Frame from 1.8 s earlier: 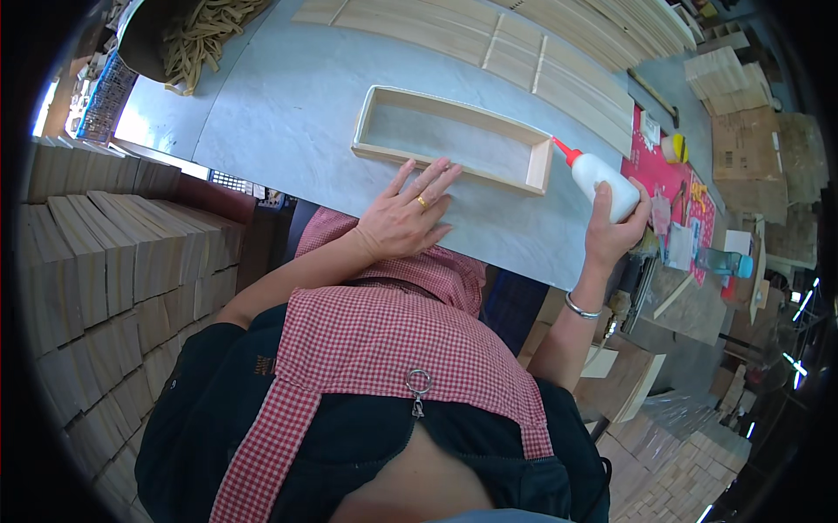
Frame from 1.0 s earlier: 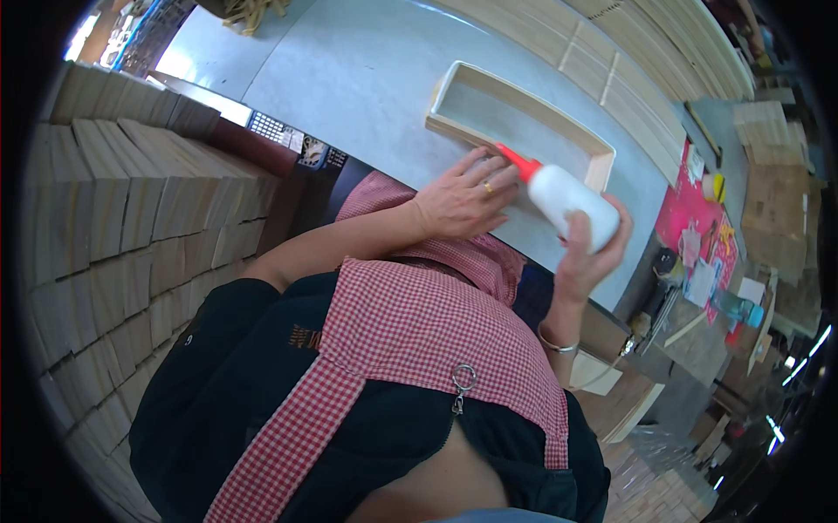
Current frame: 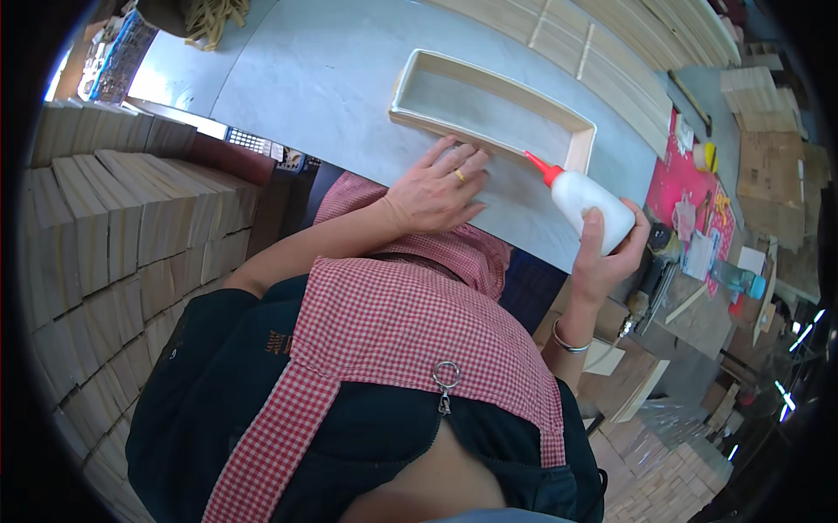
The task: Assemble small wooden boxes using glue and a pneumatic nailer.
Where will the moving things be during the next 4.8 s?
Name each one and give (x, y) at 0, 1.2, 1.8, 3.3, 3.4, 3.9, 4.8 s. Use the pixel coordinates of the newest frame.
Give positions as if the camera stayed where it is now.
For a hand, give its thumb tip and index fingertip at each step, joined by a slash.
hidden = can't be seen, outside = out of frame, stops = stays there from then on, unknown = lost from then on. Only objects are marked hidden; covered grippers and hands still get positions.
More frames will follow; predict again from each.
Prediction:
white glue bottle with red nozzle: (588, 207) (673, 180) stops
rectangular wooden box frame: (495, 114) (495, 114) (497, 118) (481, 137) stops
wide wooden panel: hidden hidden hidden (589, 405) (589, 405) (544, 397) (469, 138)
left hand: (481, 204)/(481, 177) (393, 139)/(397, 130) (406, 106)/(408, 110) (320, 92)/(328, 89) (299, 86)/(308, 83) (284, 69)/(292, 65) (378, 133)/(376, 113)
right hand: (593, 212)/(623, 202) (637, 157)/(625, 156) (600, 168)/(586, 166) (587, 229)/(596, 224) (615, 319)/(622, 316) (529, 391)/(514, 404) (544, 192)/(559, 133)

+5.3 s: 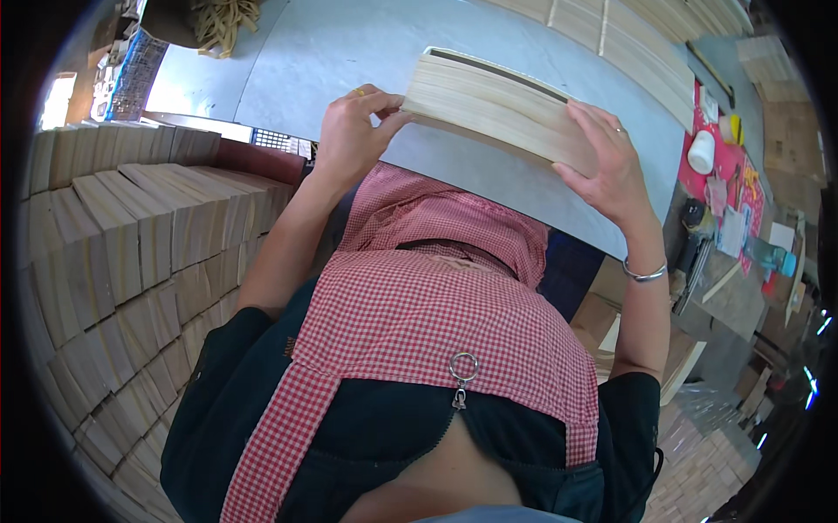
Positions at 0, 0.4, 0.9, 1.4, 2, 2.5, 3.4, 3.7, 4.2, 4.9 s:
wide wooden panel: (498, 111) (513, 120) stops
narrow wooden slat: (721, 281) (721, 281) (721, 281) (726, 289) (720, 298) (561, 102) (530, 79) (527, 79) (526, 74) (522, 83)
left hand: (405, 116)/(401, 104) (398, 119)/(395, 104) (386, 118)/(382, 109) (298, 105)/(292, 82) (411, 6)/outside (414, 48)/(430, 15) (429, 49)/(431, 40) (429, 50)/(433, 40) (432, 40)/(430, 42) (421, 46)/(421, 46)
right hand: (567, 164)/(568, 106) (596, 172)/(606, 142) (593, 192)/(594, 195) (706, 283)/(707, 292) (694, 303)/(692, 304) (642, 180)/(648, 174) (615, 125)/(614, 117) (614, 125)/(613, 117) (621, 118)/(620, 113) (620, 129)/(616, 125)

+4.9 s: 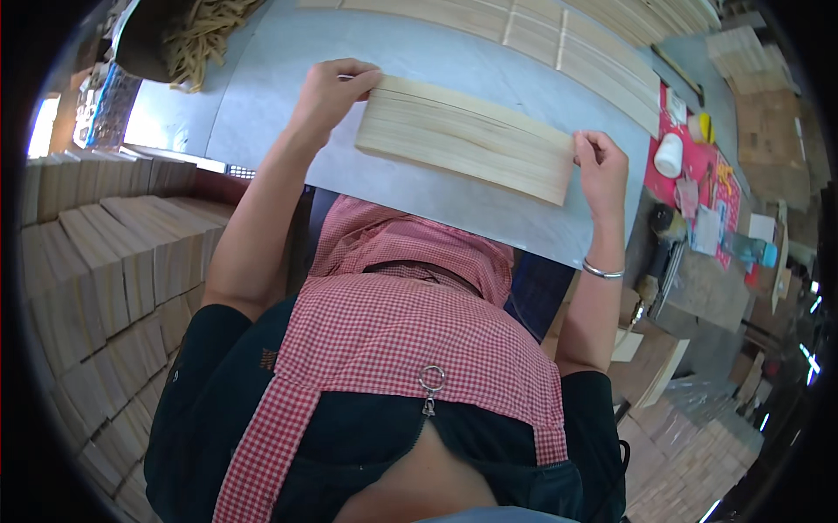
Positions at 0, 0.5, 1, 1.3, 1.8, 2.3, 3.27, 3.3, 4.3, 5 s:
wide wooden panel: (466, 144) (467, 145) (465, 145) (463, 146) (466, 143) (454, 132) (471, 143) stops
yellow pneumatic nailer: (663, 242) (663, 242) (663, 242) (663, 242) (663, 242) (663, 242) (663, 242) (663, 242) (677, 237) (633, 234)
left hand: (379, 76)/(380, 76) (367, 98)/(369, 93) (361, 109)/(362, 97) (356, 109)/(357, 97) (397, 119)/(389, 65) (508, 194)/(549, 137) (517, 194)/(547, 141) (516, 194)/(546, 141) (537, 177)/(549, 135) (543, 176)/(554, 135)
right hand: (581, 143)/(577, 139) (573, 167)/(575, 160) (561, 172)/(568, 167) (559, 172)/(564, 168) (557, 173)/(567, 162) (551, 173)/(564, 157) (551, 213)/(553, 213) (551, 213)/(554, 214) (663, 255)/(675, 258) (608, 260)/(610, 272)

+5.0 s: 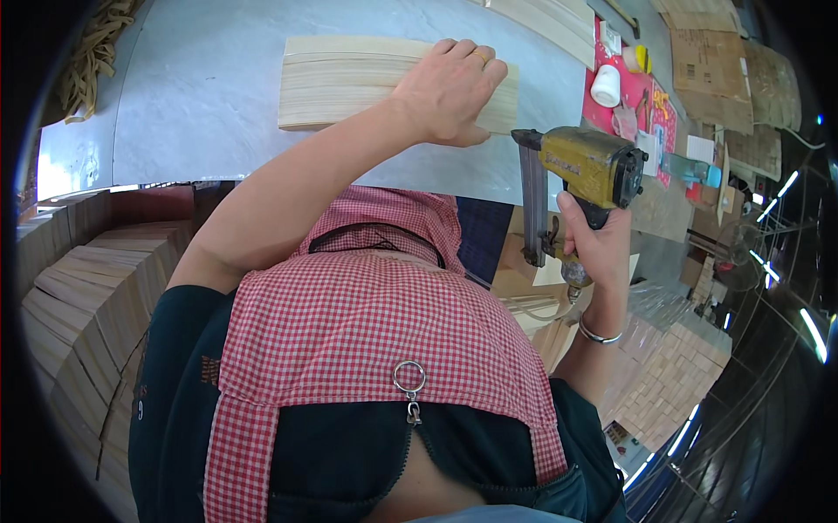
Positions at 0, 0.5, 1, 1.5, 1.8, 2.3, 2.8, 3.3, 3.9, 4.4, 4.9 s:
rectangular wooden box frame: (390, 89) (390, 89) (392, 86) (391, 87) (390, 87) (391, 86) (409, 88) (436, 73) (442, 74) (434, 69) (433, 63)
wide wooden panel: (390, 92) (390, 94) (392, 94) (392, 96) (392, 97) (393, 97) (409, 93) (439, 80) (446, 79) (447, 70) (453, 65)
narrow wooden slat: (393, 46) (392, 45) (394, 43) (393, 42) (392, 42) (391, 41) (408, 47) (430, 42) (433, 42) (425, 35) (416, 28)
yellow pneumatic nailer: (585, 170) (588, 149) (591, 134) (592, 93) (593, 89) (595, 84) (618, 106) (572, 138) (567, 145) (531, 132) (508, 122)
left hand: (478, 117)/(488, 74) (478, 122)/(485, 76) (480, 120)/(487, 76) (480, 125)/(487, 76) (478, 129)/(484, 79) (479, 129)/(484, 79) (350, 119)/(363, 39) (378, 94)/(392, 28) (385, 99)/(396, 24) (380, 107)/(394, 22) (384, 107)/(406, 16)
right hand: (563, 198)/(566, 210) (564, 173)/(564, 189) (572, 158)/(573, 174) (571, 115)/(575, 130) (574, 112)/(578, 122) (580, 107)/(586, 115) (596, 135)/(602, 148) (553, 173)/(558, 181) (537, 176)/(540, 189) (496, 173)/(508, 175) (468, 174)/(481, 170)

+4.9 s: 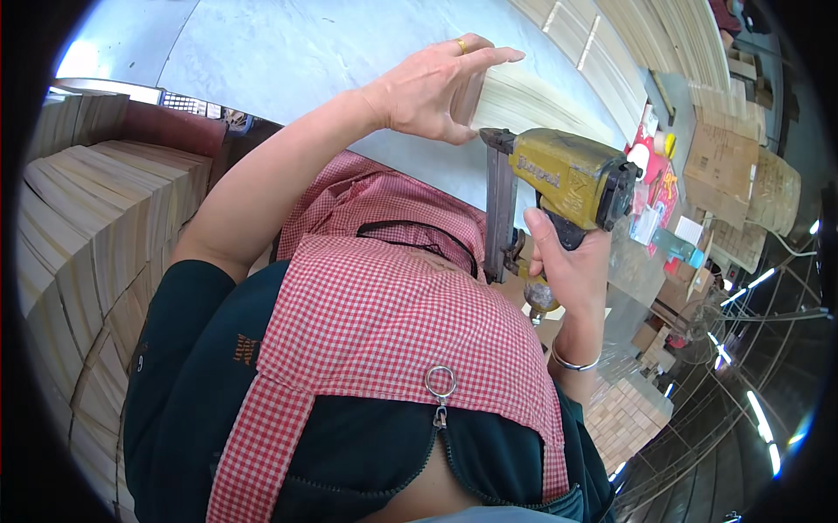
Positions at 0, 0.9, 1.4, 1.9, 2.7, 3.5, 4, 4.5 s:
rectangular wooden box frame: (530, 111) (500, 94) (496, 114) (496, 116) (534, 124) (531, 124) (332, 29) (333, 25)
wide wooden panel: (537, 114) (482, 117) (497, 121) (496, 122) (536, 133) (534, 132) (333, 34) (333, 22)
narrow wooden slat: (547, 88) (511, 74) (493, 71) (488, 72) (539, 97) (544, 101) hidden hidden
yellow pneumatic nailer: (567, 180) (565, 127) (584, 88) (579, 77) (625, 127) (661, 192) (610, 223) hidden
left hand: (461, 124)/(517, 55) (458, 122)/(482, 44) (471, 76)/(450, 65) (467, 77)/(448, 64) (497, 147)/(532, 93) (497, 141)/(527, 87) (274, 80)/(268, 59) (335, 132)/(346, 106)
right hand: (530, 214)/(536, 212) (541, 168)/(551, 168) (559, 131)/(566, 137) (557, 117)/(563, 126) (603, 155)/(605, 160) (634, 210)/(638, 209) (599, 235)/(619, 233) (493, 134)/(507, 114)

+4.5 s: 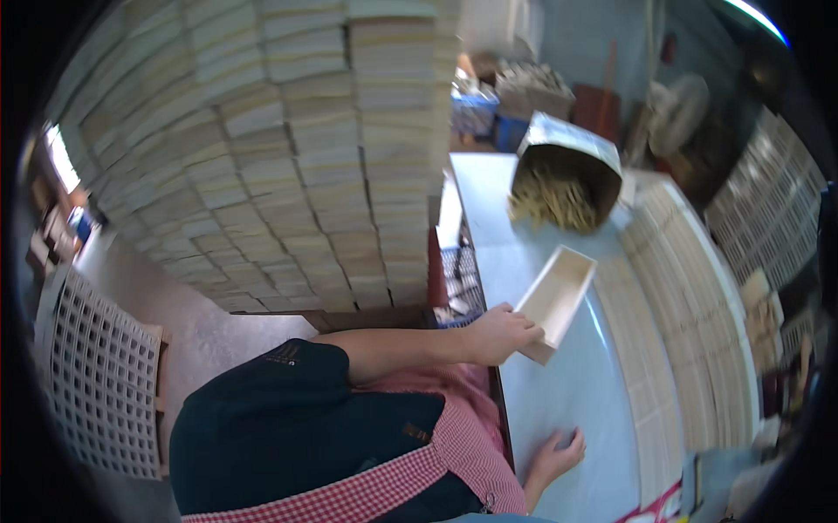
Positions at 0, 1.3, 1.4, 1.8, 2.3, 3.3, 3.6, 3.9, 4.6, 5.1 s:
long grooved folding wooden strip: (635, 379) (635, 379) (635, 379) (612, 355) (620, 365) (589, 397) (576, 389) (575, 390) (577, 379) (566, 357)
right hand: (560, 439)/(577, 433) (603, 430)/(624, 421) (634, 443)/(652, 435) (616, 468)/(627, 462) (618, 488)/(622, 490) (571, 440)/(580, 437) (557, 423)/(566, 425) (556, 425)/(567, 428) (537, 384)/(539, 359) (557, 237)/(562, 233)

